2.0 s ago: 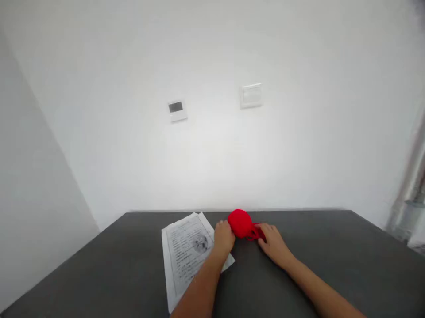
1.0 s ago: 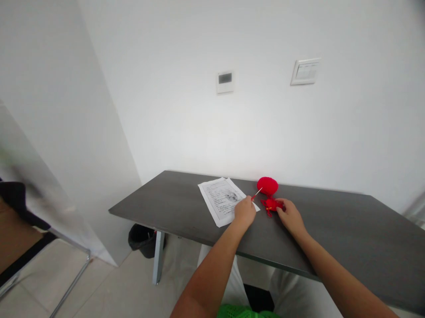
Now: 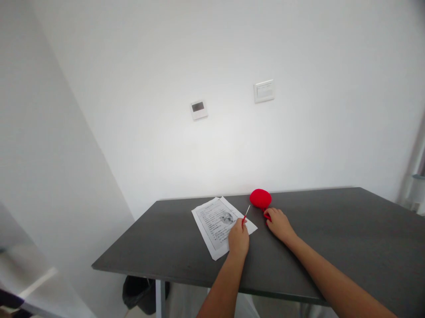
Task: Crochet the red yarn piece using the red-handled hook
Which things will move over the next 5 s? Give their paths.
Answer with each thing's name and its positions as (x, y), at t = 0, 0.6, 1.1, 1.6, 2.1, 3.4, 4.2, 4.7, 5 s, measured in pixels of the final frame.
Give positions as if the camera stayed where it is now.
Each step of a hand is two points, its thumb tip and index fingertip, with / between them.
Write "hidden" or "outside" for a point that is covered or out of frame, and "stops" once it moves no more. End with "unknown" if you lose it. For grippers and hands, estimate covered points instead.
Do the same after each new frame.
red-handled crochet hook: (244, 220) (242, 217) (242, 218) (251, 223) (246, 224) (291, 213) (291, 216) (282, 220) (281, 223)
red crocheted piece: (267, 216) (259, 232) (261, 233) (264, 235) (263, 234) (261, 231) (245, 215) (249, 217) (253, 219)
left hand: (241, 225)/(246, 222) (241, 223)/(246, 221) (241, 224)/(244, 220) (251, 230)/(250, 220) (241, 227)/(244, 225) (265, 230)/(266, 232) (241, 219)/(234, 203) (245, 216)/(245, 212) (248, 217)/(248, 213)
right hand: (270, 219)/(264, 216) (254, 224)/(249, 225) (258, 218)/(254, 220) (261, 221)/(258, 220) (263, 219)/(260, 221) (277, 207)/(273, 204) (281, 206)/(278, 225) (270, 212)/(267, 218) (269, 214)/(264, 219)

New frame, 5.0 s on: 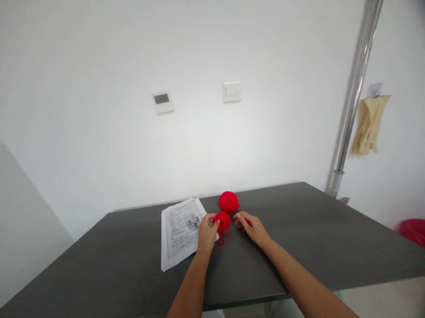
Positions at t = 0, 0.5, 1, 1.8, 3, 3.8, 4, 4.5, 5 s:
red-handled crochet hook: (248, 222) (242, 223) (248, 220) (243, 227) (268, 208) (241, 220) (246, 217) (237, 219) (237, 219)
red crocheted piece: (222, 222) (224, 223) (230, 220) (225, 221) (208, 220) (227, 220) (233, 217) (227, 222) (227, 222)
printed pattern sheets: (183, 231) (183, 231) (183, 231) (183, 231) (183, 231) (183, 231) (185, 230) (194, 229) (195, 230)
left hand: (217, 220)/(217, 216) (221, 219)/(219, 220) (227, 228)/(228, 220) (223, 215)/(224, 216) (205, 212)/(205, 211) (211, 215)/(215, 215) (215, 224)/(212, 219) (224, 232)/(224, 225) (222, 233)/(224, 226)
right hand: (237, 214)/(233, 220) (232, 217)/(232, 226) (234, 215)/(238, 223) (227, 221)/(228, 228) (260, 200)/(261, 196) (232, 214)/(234, 215) (237, 211)/(240, 212) (230, 215)/(232, 215) (229, 215)/(231, 216)

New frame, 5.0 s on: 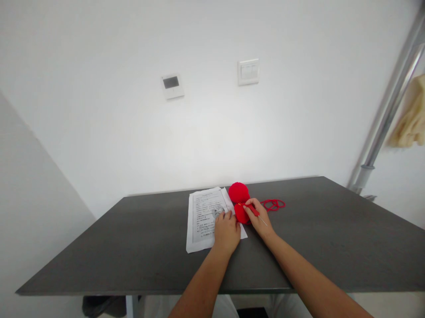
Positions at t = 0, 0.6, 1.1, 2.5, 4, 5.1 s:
red-handled crochet hook: (253, 210) (250, 212) (244, 227) hidden hidden hidden
red crocheted piece: (242, 213) (232, 215) (211, 206) (236, 215) (230, 214) (230, 214)
left hand: (237, 223)/(238, 216) (228, 211)/(224, 204) (208, 205)/(204, 204) (232, 213)/(233, 207) (235, 209)/(233, 210) (237, 210)/(234, 212)
right hand: (245, 206)/(247, 207) (240, 205)/(241, 209) (233, 228)/(231, 230) (243, 206)/(238, 208) (235, 216)/(238, 224) (239, 214)/(239, 222)

